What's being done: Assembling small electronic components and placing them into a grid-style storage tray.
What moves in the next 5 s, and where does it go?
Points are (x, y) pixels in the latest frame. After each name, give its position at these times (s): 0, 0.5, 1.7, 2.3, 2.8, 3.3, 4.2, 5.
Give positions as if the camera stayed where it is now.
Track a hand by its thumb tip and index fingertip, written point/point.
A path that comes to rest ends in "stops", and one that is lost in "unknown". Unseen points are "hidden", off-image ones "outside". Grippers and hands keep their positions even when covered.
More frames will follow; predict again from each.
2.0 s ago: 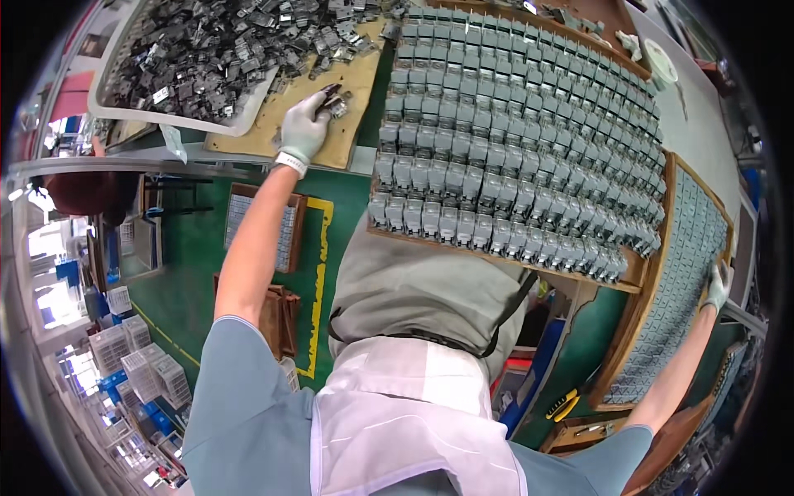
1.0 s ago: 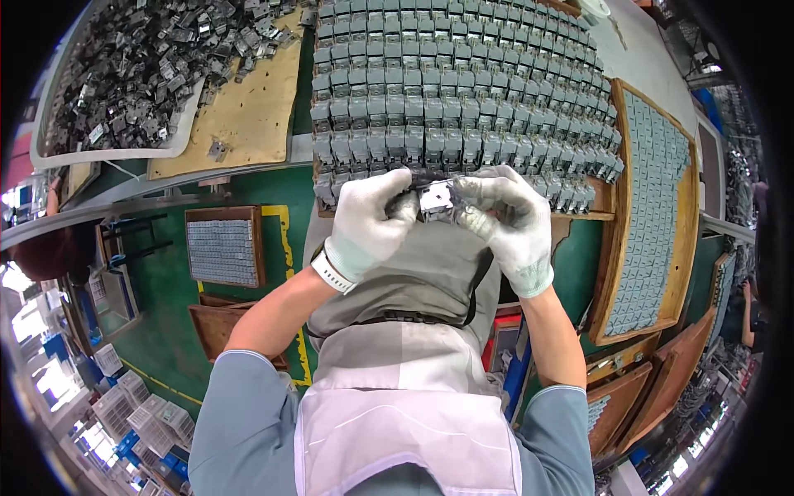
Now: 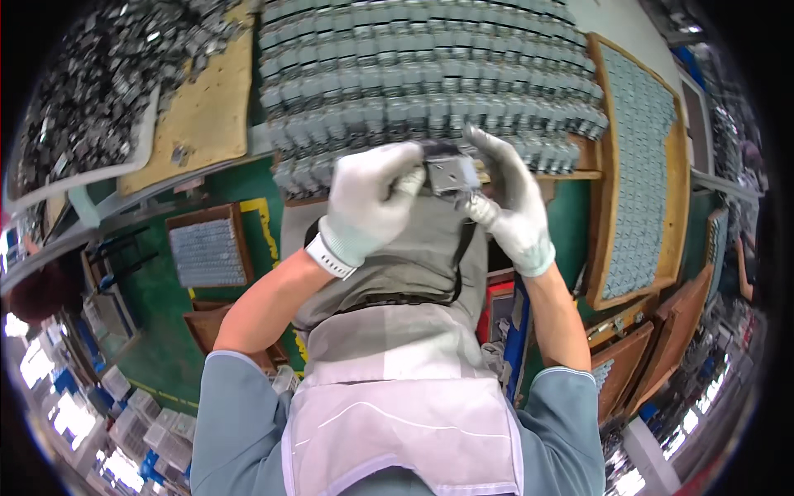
small metal switch housing: (452, 174) (586, 152) hidden hidden hidden hidden hidden hidden
small metal switch housing: (180, 154) (180, 154) (179, 152) (190, 130) (287, 74) (425, 144) (428, 171) (476, 140)
small grey plastic insert: hidden hidden hidden hidden (549, 131) (458, 137) (451, 166) hidden
left hand: (416, 169)/(414, 164) (443, 175)/(447, 164) (186, 148)/(173, 134) (201, 136)/(198, 113) (265, 87)/(277, 56) (393, 156)/(404, 135) (402, 171)/(411, 164) (449, 152)/(452, 135)
right hand: (457, 213)/(472, 141) (587, 170)/(598, 131) (667, 127)/(664, 124) (686, 149)/(684, 141) (554, 138)/(551, 110) (467, 147)/(454, 115) (447, 189)/(472, 187) (478, 191)/(503, 124)

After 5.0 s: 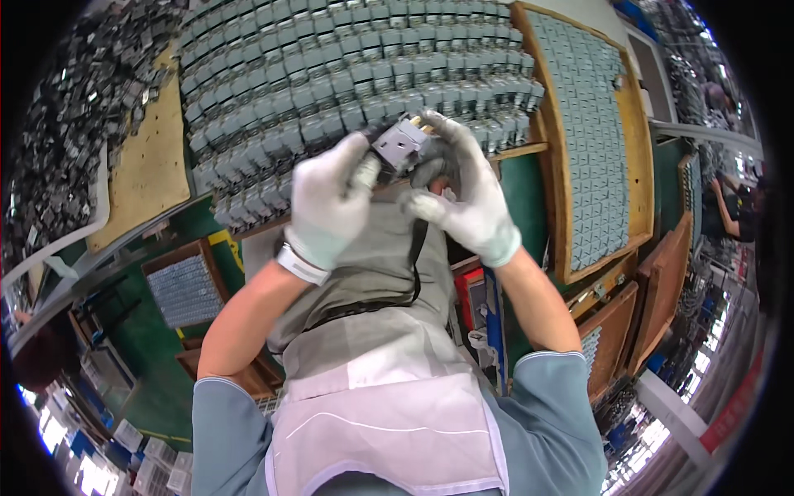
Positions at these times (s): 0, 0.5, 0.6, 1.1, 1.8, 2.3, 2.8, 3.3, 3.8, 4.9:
small metal switch housing: (401, 144) (547, 130) (543, 137) hidden hidden hidden hidden hidden hidden hidden
small metal switch housing: hidden hidden hidden hidden hidden (153, 122) (327, 155) (344, 171) (364, 191) hidden
small grey plastic insert: hidden hidden hidden hidden hidden (525, 88) (354, 145) (365, 156) hidden hidden
left hand: (375, 163)/(375, 144) (393, 177)/(393, 164) (392, 181)/(392, 168) (327, 172)/(339, 149) (155, 117)/(137, 110) (146, 145)/(142, 119) (326, 176)/(325, 134) (319, 179)/(331, 155) (335, 197)/(341, 178) (338, 167)/(329, 167)
right hand: (409, 197)/(427, 119) (545, 147)/(550, 108) (539, 151)/(536, 108) (609, 83)/(609, 84) (636, 98)/(634, 94) (532, 98)/(528, 73) (358, 168)/(353, 126) (368, 182)/(365, 156) (370, 221)/(388, 165) (554, 142)/(555, 93)

